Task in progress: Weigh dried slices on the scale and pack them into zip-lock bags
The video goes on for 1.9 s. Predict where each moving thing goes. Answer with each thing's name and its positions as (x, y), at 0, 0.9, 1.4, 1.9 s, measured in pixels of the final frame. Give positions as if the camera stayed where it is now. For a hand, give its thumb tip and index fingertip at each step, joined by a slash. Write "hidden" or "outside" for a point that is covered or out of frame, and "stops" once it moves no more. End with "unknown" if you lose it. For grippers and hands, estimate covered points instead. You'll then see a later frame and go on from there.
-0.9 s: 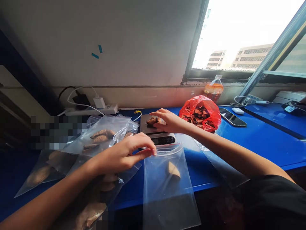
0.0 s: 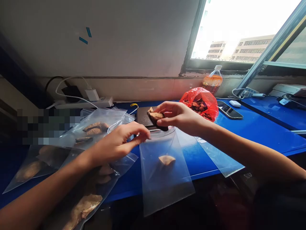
clear zip-lock bag: (165, 169) (155, 162) (162, 169) (162, 156)
bunch of dried slices: (156, 116) (148, 180) (155, 189) (154, 172)
left hand: (147, 138)/(148, 141) (141, 133)/(142, 135) (146, 139)/(149, 144) (144, 127)/(144, 122)
right hand: (157, 124)/(155, 115) (173, 166)/(164, 166) (164, 122)/(163, 132) (173, 126)/(170, 123)

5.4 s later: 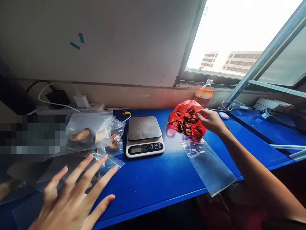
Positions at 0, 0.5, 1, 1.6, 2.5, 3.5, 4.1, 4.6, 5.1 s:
red plastic bag of dried slices: (187, 119) (187, 121) (194, 123) stops
pale round dried slice: hidden hidden (196, 119) (167, 134) (144, 129) stops
dark curled dried slice: hidden hidden hidden hidden (166, 134) (153, 129) stops
brown triangular dried slice: hidden hidden hidden (185, 156) (185, 156) (180, 149) (168, 140) (160, 142) (137, 136)
right hand: (197, 115)/(195, 116) (186, 117)/(184, 114) (198, 118)/(197, 114) (175, 134)/(174, 129) (168, 134)/(165, 136) (185, 152)/(179, 146) (167, 142)/(168, 141) (162, 143)/(155, 139) (174, 128)/(169, 129)

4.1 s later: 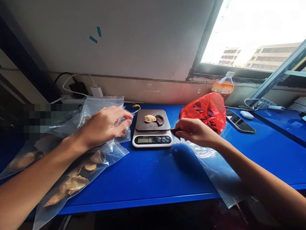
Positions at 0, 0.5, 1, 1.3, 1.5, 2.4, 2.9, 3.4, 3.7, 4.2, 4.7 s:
brown triangular dried slice: (175, 131) (166, 130) (144, 125) stops
left hand: (128, 120)/(131, 119) (160, 127)/(161, 132) (138, 122)/(135, 125) (143, 114)/(139, 117) (140, 111)/(136, 108) (123, 119)/(122, 118) (122, 120)/(122, 119) (123, 122)/(122, 121) (124, 122)/(124, 121) stops
right hand: (175, 134)/(175, 134) (168, 133)/(161, 129) (183, 119)/(177, 119) (207, 109)/(204, 109) (212, 120)/(208, 122) (203, 121)/(202, 121) (208, 110)/(207, 114) (191, 123)/(191, 126) (202, 117)/(199, 118) (192, 125)/(192, 130) (196, 115)/(198, 119)

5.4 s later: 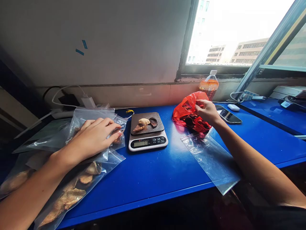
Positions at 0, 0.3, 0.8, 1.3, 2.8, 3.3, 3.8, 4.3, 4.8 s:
left hand: (120, 131)/(121, 130) (120, 131)/(121, 130) (121, 131)/(121, 130) (120, 131)/(121, 130) (120, 136)/(122, 132) (122, 134)/(122, 130) (121, 134)/(122, 131) (122, 134)/(122, 131) (128, 118)/(127, 117)
right hand: (196, 108)/(192, 108) (194, 108)/(191, 107) (194, 110)/(197, 112) (184, 113)/(182, 113) (150, 102)/(144, 102) (190, 114)/(185, 119) (189, 116)/(185, 121) (193, 139)/(193, 137) (186, 138)/(189, 135)

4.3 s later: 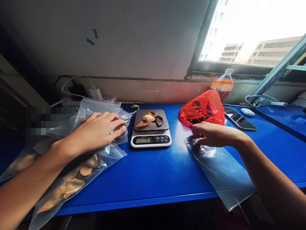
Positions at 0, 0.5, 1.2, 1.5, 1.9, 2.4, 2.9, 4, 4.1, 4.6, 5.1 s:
red plastic bag of dried slices: (202, 111) (202, 111) (202, 111) (202, 113) (203, 114) (203, 114) (199, 111) (210, 112) (210, 111) (209, 111) (202, 115)
small curved dried slice: (152, 114) (152, 114) (151, 109) (152, 111) (151, 106) hidden hidden hidden hidden hidden (140, 112)
left hand: (125, 129)/(126, 125) (132, 112)/(132, 111) (155, 113)/(151, 113) (152, 115)/(151, 113) (149, 109)/(148, 109) (196, 116)/(194, 111) (183, 115)/(181, 111) (179, 107)/(181, 110) (177, 107)/(177, 110) (177, 113)/(181, 115) (140, 112)/(146, 109)
right hand: (198, 142)/(199, 140) (191, 140)/(194, 137) (205, 119)/(204, 121) (198, 112)/(188, 105) (198, 105)/(199, 100) (200, 96)/(195, 88) (192, 113)/(196, 120) (200, 109)/(199, 113) unknown

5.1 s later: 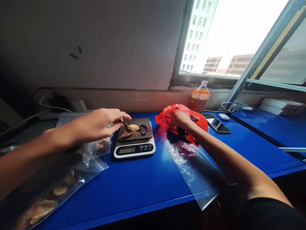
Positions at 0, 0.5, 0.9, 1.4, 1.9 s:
small curved dried slice: (124, 124) (104, 132) (111, 140) (118, 147) (117, 146)
left hand: (123, 125)/(130, 120) (103, 132)/(111, 127) (104, 141)/(114, 139) (112, 149)/(113, 144) (111, 150)/(108, 146)
right hand: (171, 118)/(174, 121) (146, 124)/(146, 126) (142, 126)/(142, 125) (141, 150)/(138, 144) (144, 142)/(141, 141)

